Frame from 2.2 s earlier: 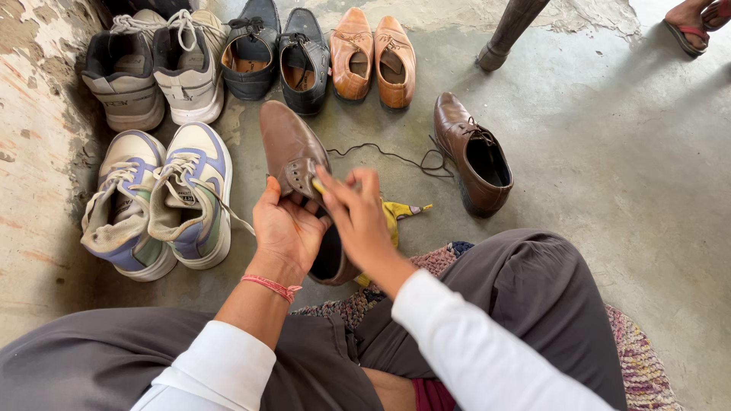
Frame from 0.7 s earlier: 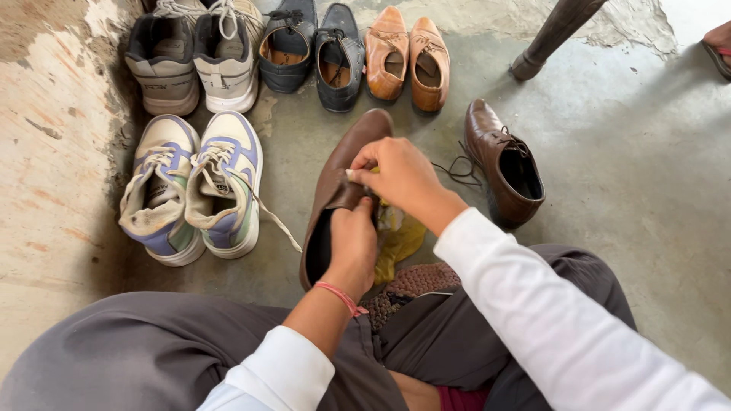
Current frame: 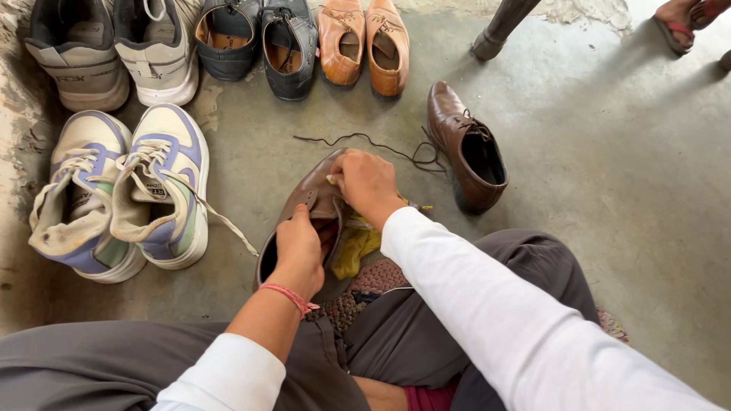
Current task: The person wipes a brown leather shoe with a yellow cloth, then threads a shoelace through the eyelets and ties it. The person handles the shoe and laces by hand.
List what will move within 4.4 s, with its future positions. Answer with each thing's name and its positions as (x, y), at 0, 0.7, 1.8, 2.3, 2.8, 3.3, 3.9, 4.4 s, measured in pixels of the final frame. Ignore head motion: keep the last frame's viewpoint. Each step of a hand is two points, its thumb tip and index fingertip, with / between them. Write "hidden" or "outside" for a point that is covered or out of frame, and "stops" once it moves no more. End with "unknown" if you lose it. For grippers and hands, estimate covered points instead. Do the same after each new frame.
brown leather shoe: (306, 215) (308, 214) (313, 191) (317, 211) (307, 205) (296, 203) (305, 204) (308, 205)
yellow cloth: (358, 243) (362, 229) (378, 228) (367, 230) (383, 222) (373, 232) (395, 228) (401, 251)
left hand: (301, 204)/(320, 208) (267, 195)/(315, 191) (286, 186)/(291, 187) (287, 200)/(296, 196) (287, 188)/(296, 194) (284, 192)/(287, 211) (288, 194)/(290, 213) (333, 228)/(317, 234)
right hand: (331, 179)/(337, 176) (319, 199)/(316, 187) (334, 254)/(335, 230) (329, 194)/(330, 180) (310, 219)/(309, 206) (325, 244)/(330, 234) (332, 234)/(337, 229) (354, 297)/(354, 288)

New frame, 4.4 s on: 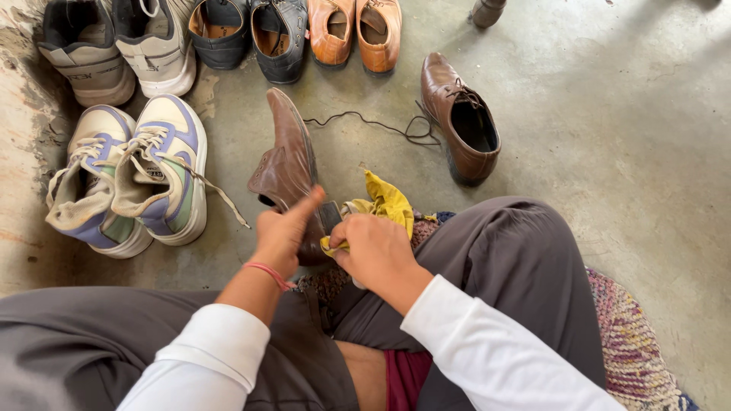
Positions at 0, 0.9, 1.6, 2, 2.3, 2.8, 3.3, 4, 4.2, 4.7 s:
brown leather shoe: (292, 174) (344, 162) (351, 181) (302, 143) (321, 183) (320, 181) (309, 169) (304, 175) (304, 174) (307, 191)
yellow cloth: (379, 211) (455, 143) (447, 123) (426, 135) (450, 116) (428, 135) (400, 139) (377, 147) (379, 148) (400, 100)
left hand: (316, 194)/(306, 203) (311, 183)/(333, 191) (315, 199)/(327, 194) (306, 195)/(282, 185) (346, 226)/(335, 205) (320, 182)/(320, 184) (306, 192)/(310, 184) (284, 180)/(300, 169) (284, 183)/(296, 172) (232, 145)/(244, 155)
right hand: (334, 256)/(334, 248) (359, 129)/(362, 117) (393, 86)/(395, 86) (422, 85)/(417, 87) (410, 90)/(407, 95) (374, 114)/(377, 100) (323, 178)/(323, 182) (312, 171)/(309, 173) (332, 162)/(332, 165) (392, 143)/(378, 140)

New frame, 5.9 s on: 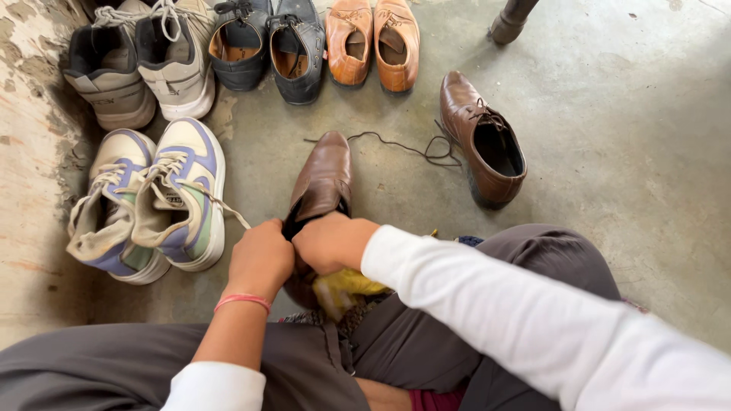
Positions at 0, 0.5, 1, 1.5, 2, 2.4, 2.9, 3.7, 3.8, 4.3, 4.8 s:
brown leather shoe: (316, 205) (317, 213) (313, 216) (346, 248) (346, 248) (346, 248) (316, 199) (336, 180) (331, 181) (323, 181) (326, 196)
yellow cloth: (345, 288) (376, 245) (342, 268) (418, 213) stops
dark shoelace: (394, 143) (394, 143) (394, 143) (394, 143) (394, 143) (394, 143) (394, 143) (394, 143) (394, 143) (410, 120) (411, 108)
left hand: (278, 239)/(283, 231) (280, 245)/(279, 226) (279, 248)/(283, 233) (324, 229)/(297, 220) (627, 405)/(595, 403) outside (333, 209)/(336, 225) (334, 214)/(325, 166) (331, 215)/(325, 164) (313, 194)/(314, 177) (333, 216)/(323, 185)
right hand: (326, 260)/(319, 257) (333, 260)/(336, 247) (324, 245)/(328, 253) (424, 180)/(439, 151) (424, 161)/(423, 151) (460, 92)/(456, 111) (361, 197)/(357, 159) (360, 162)/(354, 119) (362, 152)/(359, 111) (351, 150)/(349, 149) (374, 125)/(374, 127)

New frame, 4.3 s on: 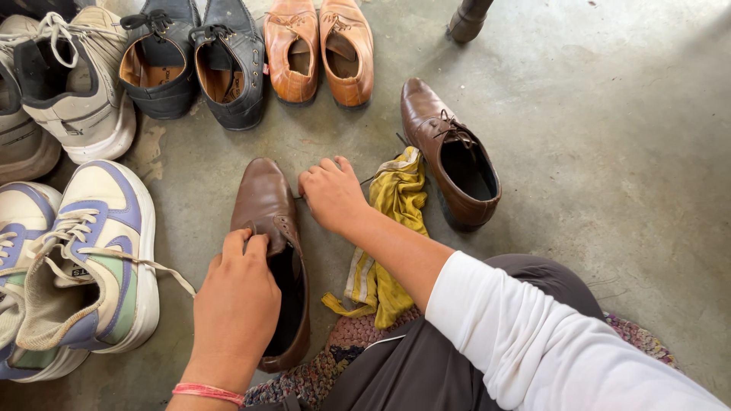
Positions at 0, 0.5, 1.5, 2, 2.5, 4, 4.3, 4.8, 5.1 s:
brown leather shoe: (272, 253) (277, 273) (264, 278) (264, 278) (260, 274) (262, 265) stops
dark shoelace: (368, 179) (342, 299) (268, 276) (278, 275) (267, 253) (259, 215) (258, 213) (265, 217) (262, 219)
left hand: (264, 264)/(263, 241) (290, 290)/(274, 252) (277, 243)/(273, 247) (290, 250)/(271, 249) (277, 240)/(277, 244) (260, 222)/(269, 232) (256, 223)/(269, 228) (261, 232)/(272, 229) (269, 233)/(273, 233)
right hand: (310, 189)/(307, 187) (325, 183)/(327, 181) (300, 250)/(298, 240) (311, 246)/(303, 238) (291, 232)/(286, 229) (280, 223)/(283, 219) (279, 226)/(279, 220) (286, 229)/(276, 217) (286, 228)/(275, 217)

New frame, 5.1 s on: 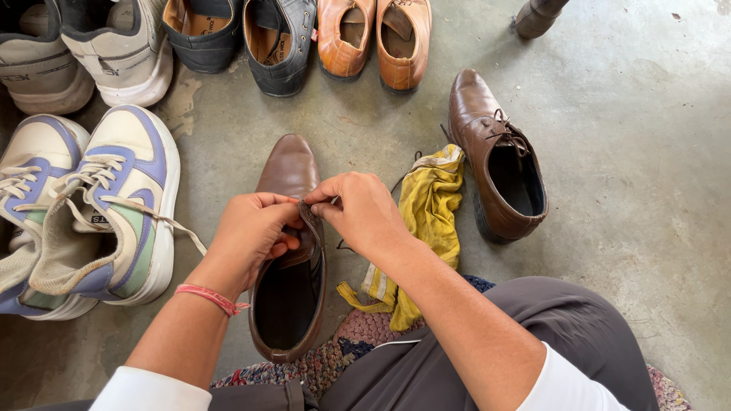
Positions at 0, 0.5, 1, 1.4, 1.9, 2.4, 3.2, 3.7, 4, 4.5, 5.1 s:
dark shoelace: (314, 204) (311, 202) (245, 192) (259, 223) (324, 209) (355, 214) (275, 227) (274, 220) stops
left hand: (299, 211)/(302, 211) (298, 214)/(295, 216) (114, 204)/(58, 187) (90, 184)/(67, 171) (265, 201)/(250, 168) (292, 237)/(267, 209) (250, 208)/(250, 209) (260, 210)/(261, 205) (264, 212)/(262, 209) stops
right hand: (318, 209)/(309, 196) (316, 214)/(308, 195) (371, 195)/(370, 162) (349, 171)/(349, 131) (320, 165)/(310, 168) (402, 88)/(396, 95) (279, 226)/(275, 218) (273, 220)/(276, 215) (277, 217)/(279, 215) (278, 220)/(284, 218) (279, 211)/(289, 212)

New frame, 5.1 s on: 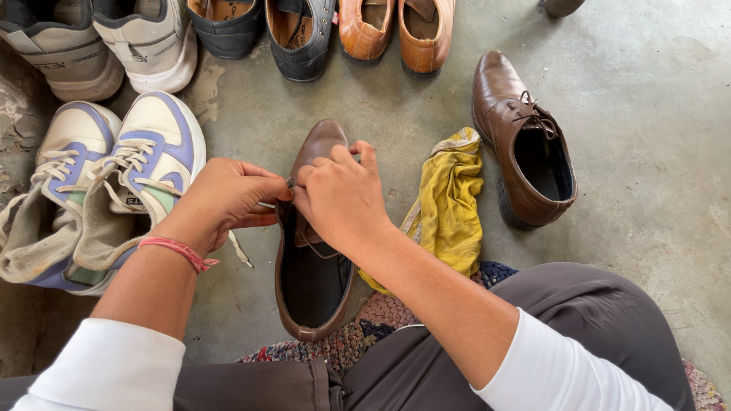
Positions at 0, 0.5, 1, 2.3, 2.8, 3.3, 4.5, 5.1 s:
dark shoelace: (297, 196) (290, 199) (288, 198) (256, 163) (267, 177) (278, 190) (287, 190) (289, 191)
left hand: (287, 190)/(286, 190) (277, 194)/(273, 200) (279, 193)/(275, 200) (184, 102)/(194, 106) unknown
right hand: (299, 188)/(309, 190) (297, 200)/(291, 199) (297, 200)/(298, 200) (306, 185)/(306, 155) (351, 127)/(361, 108) (325, 213)/(347, 199) (318, 214)/(302, 174) (305, 211)/(297, 159)

